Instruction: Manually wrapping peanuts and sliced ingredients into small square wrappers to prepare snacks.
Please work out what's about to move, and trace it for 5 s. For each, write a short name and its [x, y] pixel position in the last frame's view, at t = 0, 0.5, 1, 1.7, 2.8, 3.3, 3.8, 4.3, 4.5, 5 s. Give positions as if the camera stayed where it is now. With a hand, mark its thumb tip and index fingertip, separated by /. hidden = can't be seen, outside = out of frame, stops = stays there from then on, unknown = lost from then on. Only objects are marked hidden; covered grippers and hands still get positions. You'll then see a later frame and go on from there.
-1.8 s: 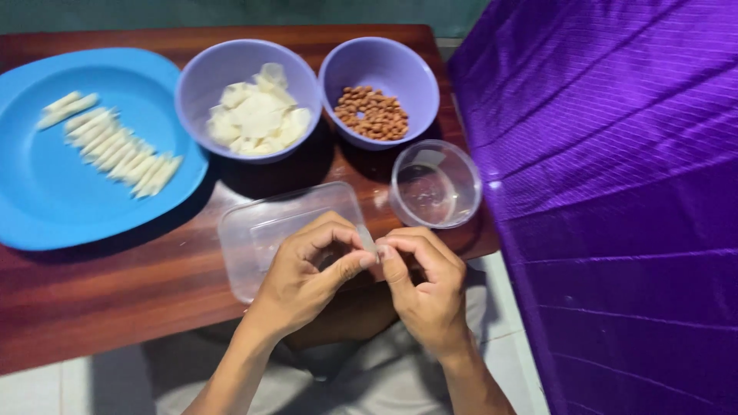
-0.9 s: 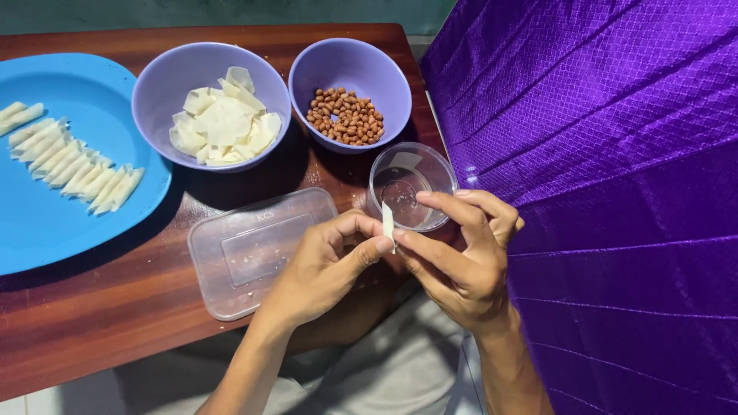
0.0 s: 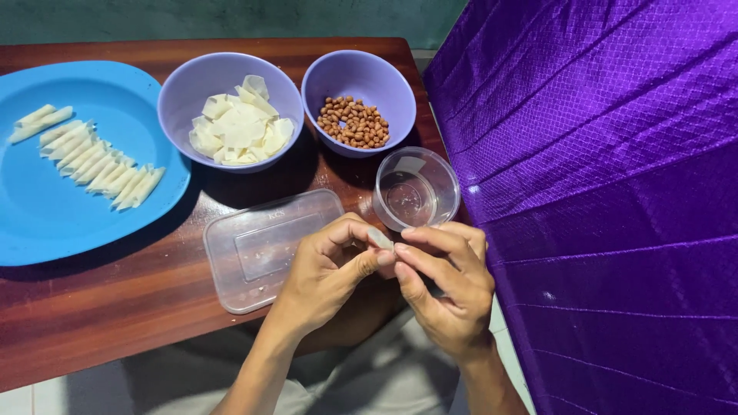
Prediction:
small rolled white wrapper: [381, 240] [322, 280] [54, 303] outside outside stops
small square white wrapper: hidden hidden hidden hidden hidden [181, 129] [160, 125] [167, 122] [186, 108] [177, 142]
left hand: [386, 258]/[385, 251] [324, 290]/[321, 281] [104, 329]/[60, 283] outside [139, 120]/[150, 104] [139, 123]/[147, 120] [146, 141]/[131, 115] [156, 157]/[118, 89] [153, 158]/[121, 92] [139, 150]/[110, 93]
right hand: [396, 268]/[396, 251] [335, 297]/[334, 285] [78, 315]/[54, 304] [14, 146]/[34, 145] [221, 111]/[193, 97] [168, 108]/[141, 87] [157, 131]/[147, 92] [163, 123]/[154, 83] [182, 104]/[174, 69] [169, 147]/[126, 54]

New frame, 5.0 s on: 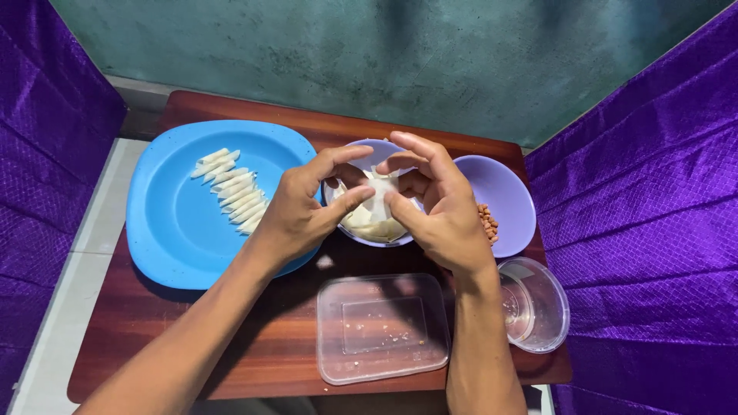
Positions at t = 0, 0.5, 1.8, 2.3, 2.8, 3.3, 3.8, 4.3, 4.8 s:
small square white wrapper: [379, 191] [412, 278] [399, 294] [399, 294] [399, 294] [402, 292] [396, 293] stops
brown peanut: hidden hidden hidden hidden [482, 216] [419, 302] [406, 305] [394, 307] hidden
left hand: [371, 194]/[371, 150] [386, 202]/[394, 185] [443, 224]/[439, 222] [441, 223]/[443, 223] [456, 222]/[469, 204] [391, 313]/[395, 311] [384, 305]/[383, 306] stops
right hand: [385, 196]/[393, 128] [429, 279]/[448, 240] [464, 199]/[453, 185] [465, 209]/[460, 207] [489, 223]/[485, 208] [423, 304]/[415, 300] [400, 310]/[395, 306] [401, 308]/[396, 308] [400, 314]/[395, 311]

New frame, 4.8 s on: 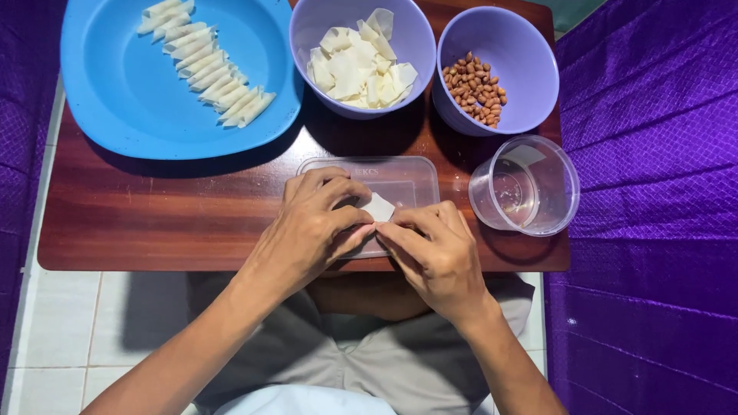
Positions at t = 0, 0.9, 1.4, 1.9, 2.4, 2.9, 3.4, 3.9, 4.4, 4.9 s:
small square white wrapper: [377, 210] [370, 206] [371, 204] [369, 203] [370, 203] [371, 202] [369, 204] [388, 229] [402, 238] [426, 237]
left hand: [367, 227]/[369, 221] [363, 226]/[364, 219] [366, 222]/[366, 214] [366, 223]/[367, 214] [365, 218]/[367, 212] [365, 213]/[367, 208] [365, 209]/[364, 202] [382, 238]/[391, 217] [406, 252]/[403, 238] [423, 254]/[420, 246]
right hand: [383, 232]/[377, 229] [377, 222]/[371, 218] [375, 219]/[371, 215] [375, 216]/[372, 212] [375, 217]/[371, 213] [375, 214]/[373, 210] [373, 210]/[374, 208] [393, 227]/[380, 245] [420, 249]/[405, 243] [435, 271]/[435, 251]

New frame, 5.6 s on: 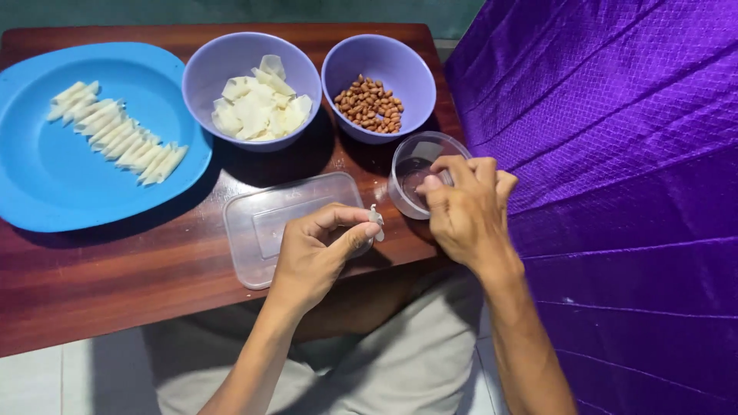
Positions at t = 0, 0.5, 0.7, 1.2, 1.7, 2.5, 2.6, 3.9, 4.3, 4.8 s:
small square white wrapper: [377, 224] [388, 235] [387, 237] [387, 237] [387, 236] [374, 241] [370, 241] [38, 123] [21, 119] [2, 110]
left hand: [378, 228]/[375, 220] [393, 240]/[390, 229] [391, 240]/[390, 229] [391, 240]/[391, 229] [380, 244]/[384, 234] [374, 255]/[372, 244] [370, 254]/[368, 244] [58, 140]/[46, 126] [32, 132]/[32, 119] [158, 88]/[155, 78]
right hand: [430, 179]/[421, 192] [408, 242]/[396, 237] [418, 236]/[399, 239] [419, 236]/[392, 234] [410, 252]/[394, 234] [380, 266]/[382, 248] [377, 266]/[380, 252] [93, 119]/[93, 126] [77, 111]/[77, 116] [257, 131]/[251, 113]

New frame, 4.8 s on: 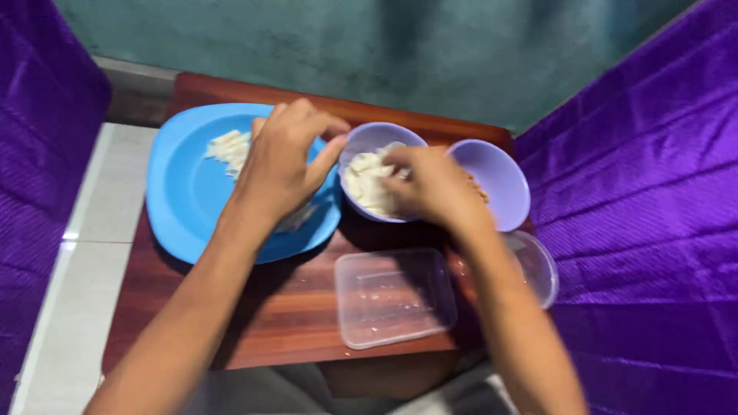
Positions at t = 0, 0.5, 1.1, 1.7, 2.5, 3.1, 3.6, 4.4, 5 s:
triangular white wrapper: hidden hidden [393, 160] [386, 161] [417, 189] [393, 282] [397, 277] [402, 283] [402, 283]
thin white wrapper piece: hidden hidden [357, 166] [354, 185] [366, 161] stops
left hand: [345, 145]/[345, 136] [366, 136]/[378, 119] [382, 159]/[386, 152] [372, 154]/[380, 149] [372, 146]/[377, 128] [390, 264]/[393, 258] [385, 271]/[385, 262] [423, 211]/[426, 209] [426, 215]/[429, 210]
right hand: [392, 187]/[386, 170] [384, 169]/[386, 162] [402, 173]/[389, 153] [397, 165]/[387, 143] [415, 172]/[402, 139] [433, 268]/[432, 249] [418, 279]/[416, 277] [476, 176]/[460, 167] [444, 185]/[439, 183]

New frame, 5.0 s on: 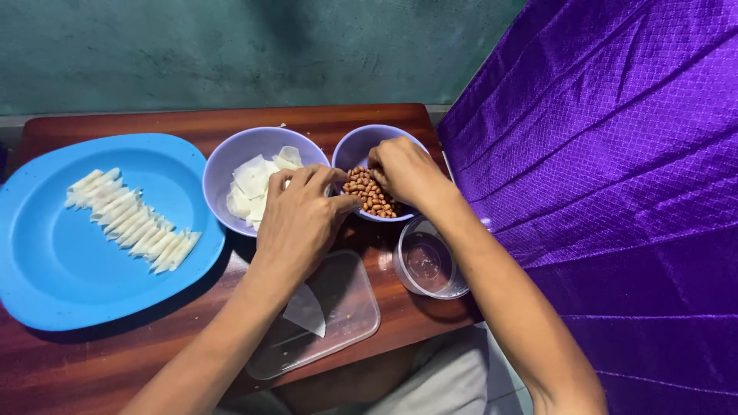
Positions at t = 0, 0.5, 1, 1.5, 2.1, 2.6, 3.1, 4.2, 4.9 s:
triangular white wrapper: [306, 311] [306, 311] [296, 291] [297, 288] [296, 290] stops
brown peanut: hidden [367, 270] [306, 310] [307, 309] [305, 307] [305, 309] [303, 309] hidden hidden
left hand: [352, 213]/[355, 207] [342, 253]/[344, 254] [296, 309]/[301, 307] [298, 309]/[300, 305] [297, 309]/[297, 308] [298, 312]/[302, 305] [295, 315]/[297, 310] [298, 315]/[294, 310] [293, 314]/[291, 307]
right hand: [379, 171]/[375, 170] [383, 285]/[367, 264] [310, 309]/[301, 312] [314, 308]/[305, 305] [313, 310]/[300, 303] [312, 312]/[297, 301] [311, 316]/[296, 299] [304, 313]/[296, 312] [302, 315]/[301, 304]

